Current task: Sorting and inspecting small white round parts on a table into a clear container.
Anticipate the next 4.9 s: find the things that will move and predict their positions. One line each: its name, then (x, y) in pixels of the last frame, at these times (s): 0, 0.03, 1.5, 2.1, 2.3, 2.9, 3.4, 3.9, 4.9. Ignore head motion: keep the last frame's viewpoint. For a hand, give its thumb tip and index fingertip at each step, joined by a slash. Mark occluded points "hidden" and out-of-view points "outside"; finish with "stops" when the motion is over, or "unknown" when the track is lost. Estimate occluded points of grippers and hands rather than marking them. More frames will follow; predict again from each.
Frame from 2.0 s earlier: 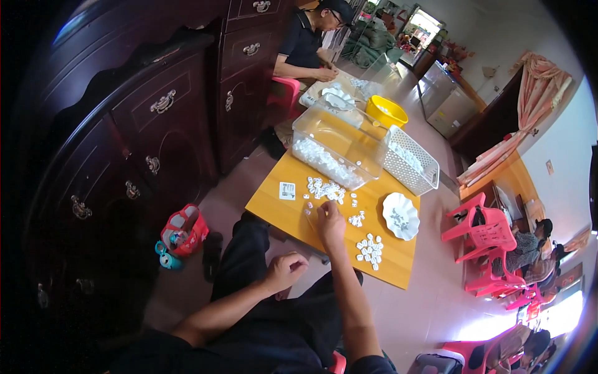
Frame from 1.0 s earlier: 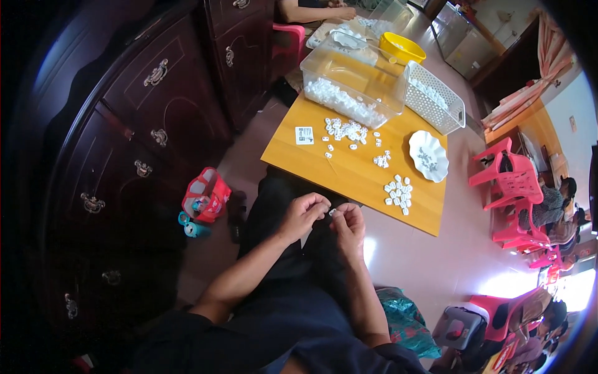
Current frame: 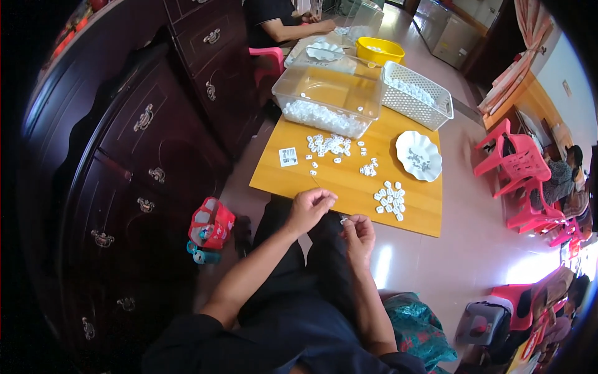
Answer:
small white plastic insert: (344, 221) (345, 220) (347, 221) (334, 220) (342, 217) (348, 215) (340, 219) (328, 224) (350, 213)
white oval two-hole plastic housing: hidden hidden hidden (323, 212) (331, 224) (342, 246) (324, 220) (323, 218) (340, 239)
left hand: (332, 198)/(334, 198) (333, 193)/(334, 194) (326, 168)/(327, 164) (322, 207)/(327, 206) (328, 220)/(334, 219) (340, 248)/(346, 242) (323, 216)/(327, 214) (319, 214)/(325, 211) (336, 237)/(342, 230)
right hand: (346, 221)/(349, 220) (347, 220)/(350, 219) (349, 221)/(352, 220) (338, 220)/(340, 217) (346, 218)/(345, 216) (352, 215)/(349, 214) (345, 219)/(346, 216) (332, 225)/(333, 221) (354, 214)/(354, 212)

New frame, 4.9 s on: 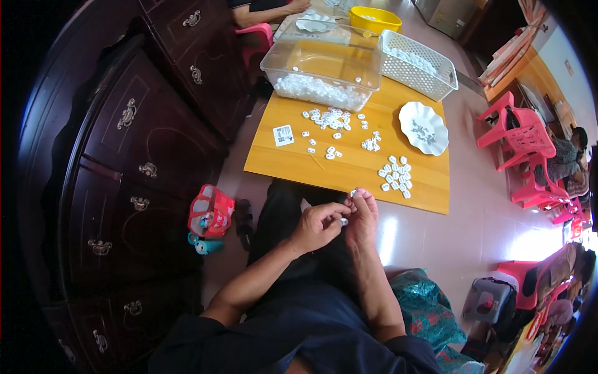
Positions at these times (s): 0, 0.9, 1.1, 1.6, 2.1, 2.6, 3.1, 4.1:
small white plastic insert: (353, 193) (328, 210) (328, 210) (329, 209) (331, 208) (331, 207) hidden hidden
white oval two-hole plastic housing: (344, 222) (325, 198) (327, 200) (327, 200) (329, 202) (329, 203) (329, 209) (331, 209)
left hand: (339, 219)/(346, 211) (321, 200)/(323, 193) (323, 201)/(326, 195) (324, 202)/(326, 195) (326, 202)/(328, 197) (328, 206)/(329, 199) (330, 214)/(334, 199) (333, 213)/(338, 202)
right hand: (357, 194)/(358, 191) (332, 210)/(334, 207) (333, 209)/(334, 205) unknown

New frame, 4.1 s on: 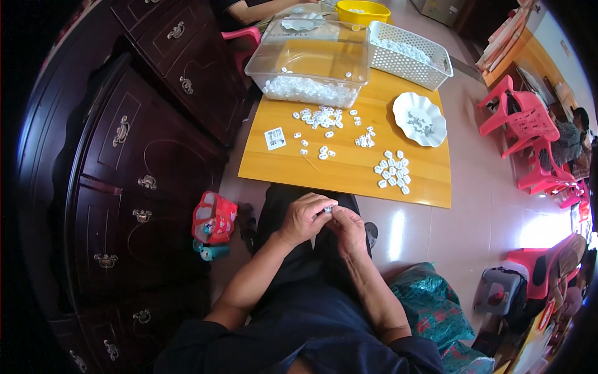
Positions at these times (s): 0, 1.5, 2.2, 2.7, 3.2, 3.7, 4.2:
white oval two-hole plastic housing: (328, 209) (331, 208) (346, 196) (373, 173) stops
left hand: (330, 213)/(334, 202) (333, 211)/(336, 200) (344, 198)/(347, 190) (367, 171)/(370, 158) (330, 154)/(327, 133) (341, 149)/(335, 131) (346, 169)/(342, 148)
right hand: (337, 208)/(329, 210) (340, 206)/(332, 209) (351, 201)/(342, 203) (328, 221)/(330, 211) (326, 221)/(328, 202) stops

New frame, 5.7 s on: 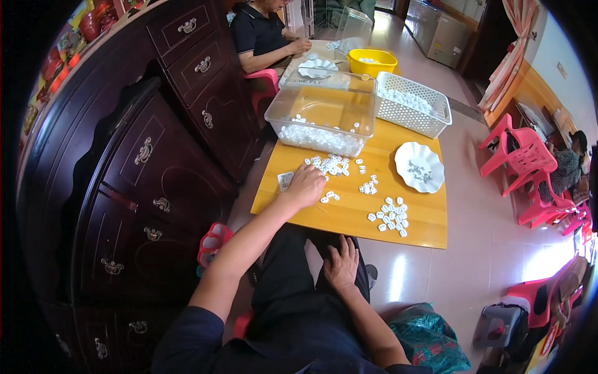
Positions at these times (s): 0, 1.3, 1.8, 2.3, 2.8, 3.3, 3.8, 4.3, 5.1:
small white plastic insert: hidden hidden (335, 235) (333, 239) (332, 240) (333, 244) (332, 243) (345, 240) (367, 231)
white oval two-hole plastic housing: (324, 199) (324, 199) (324, 199) (324, 199) (324, 199) (324, 199) (324, 199) (324, 199) (355, 249)
left hand: (320, 186)/(318, 185) (304, 219)/(303, 218) (322, 234)/(321, 233) (326, 239)/(326, 236) (327, 240)/(327, 237) (330, 241)/(330, 241) (329, 241)/(330, 240) (321, 208)/(321, 200) (353, 246)/(357, 246)
right hand: (329, 261)/(331, 247) (340, 197)/(345, 196) (337, 235)/(337, 231) (335, 241)/(335, 236) (335, 241)/(334, 238) (337, 243)/(335, 241) (335, 242)/(334, 240) (348, 241)/(348, 238) (371, 233)/(370, 231)

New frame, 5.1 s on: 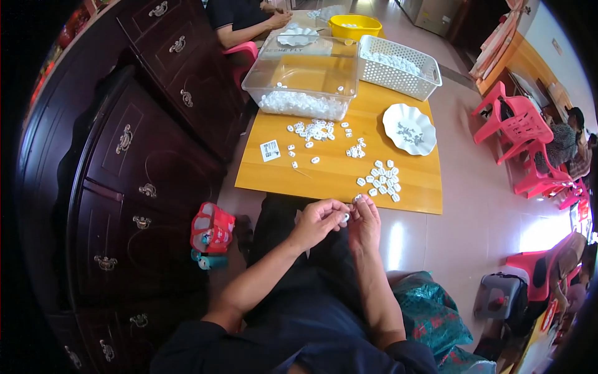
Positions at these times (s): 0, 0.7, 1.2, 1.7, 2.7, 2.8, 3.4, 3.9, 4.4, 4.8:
small white plastic insert: (358, 197) (349, 198) (333, 210) (330, 212) hidden hidden hidden hidden hidden hidden
white oval two-hole plastic housing: (346, 217) (344, 230) (319, 205) (321, 208) (322, 214) (323, 214) (327, 211) stops
left hand: (344, 214)/(348, 214) (343, 231)/(344, 226) (316, 207)/(322, 198) (318, 210)/(323, 202) (327, 220)/(328, 205) (326, 220)/(328, 206) (329, 218)/(330, 202) (326, 218)/(330, 206) (324, 215)/(328, 204) (324, 214)/(324, 203)
right hand: (362, 199)/(361, 197) (352, 199)/(350, 196) (336, 211)/(337, 207) (333, 213)/(333, 209) (332, 211)/(325, 212) stops

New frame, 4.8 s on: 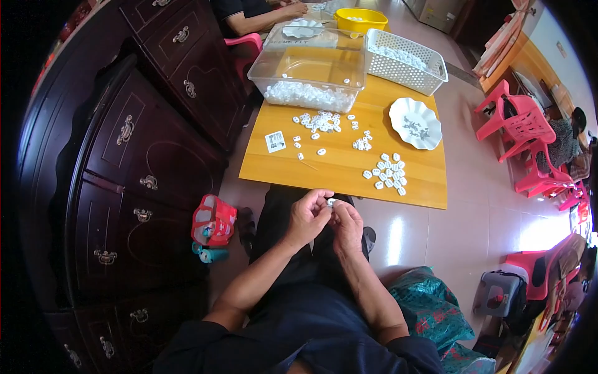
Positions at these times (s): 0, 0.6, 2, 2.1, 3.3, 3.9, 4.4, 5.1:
right hand: (339, 203)/(333, 203) (337, 201)/(329, 203) (328, 209)/(331, 201) (328, 209)/(331, 201) (328, 209)/(331, 203) (330, 207)/(330, 201) (335, 208)/(332, 203) (337, 205)/(331, 209)

